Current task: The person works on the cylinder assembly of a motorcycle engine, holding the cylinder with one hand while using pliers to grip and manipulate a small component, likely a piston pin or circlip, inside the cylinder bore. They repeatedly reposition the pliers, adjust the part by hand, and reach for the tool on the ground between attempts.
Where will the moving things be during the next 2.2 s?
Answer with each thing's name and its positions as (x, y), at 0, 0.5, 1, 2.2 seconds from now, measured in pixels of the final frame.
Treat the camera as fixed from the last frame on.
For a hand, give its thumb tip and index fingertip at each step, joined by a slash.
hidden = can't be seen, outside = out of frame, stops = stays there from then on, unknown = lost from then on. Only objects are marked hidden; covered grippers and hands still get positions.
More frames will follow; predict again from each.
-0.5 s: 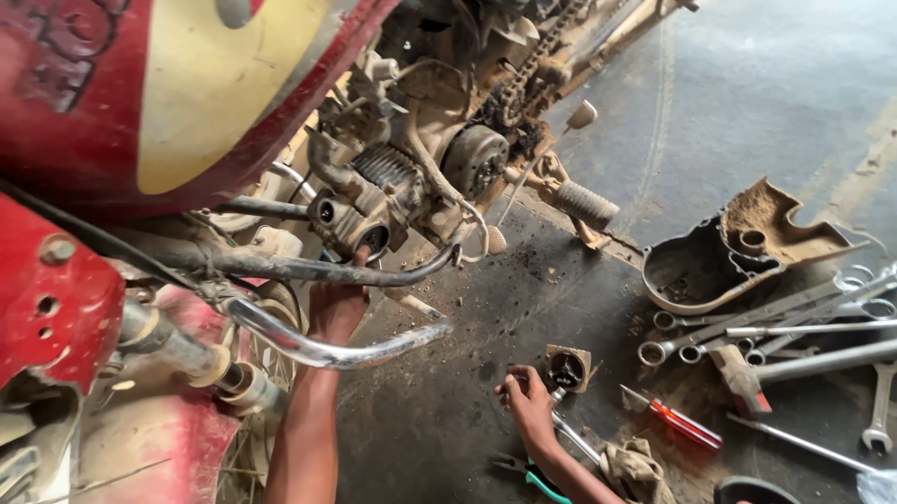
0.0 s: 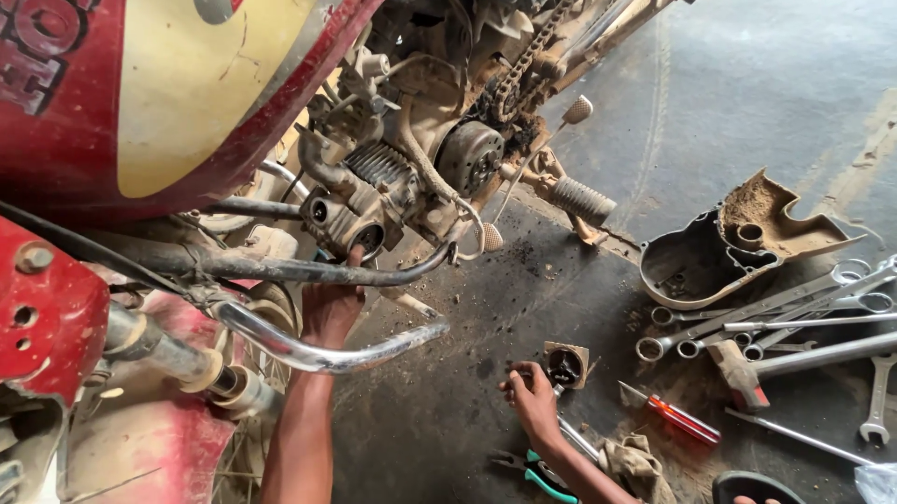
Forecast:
teal-handled pliers: (533, 470) (533, 470) (533, 470) (515, 476)
left hand: (352, 271)/(354, 245) (350, 271)/(357, 244) (342, 286)/(341, 281) (350, 262)/(272, 227)
right hand: (513, 372)/(510, 369) (516, 372)/(514, 369) (515, 364)/(512, 363) (491, 475)/(502, 458)

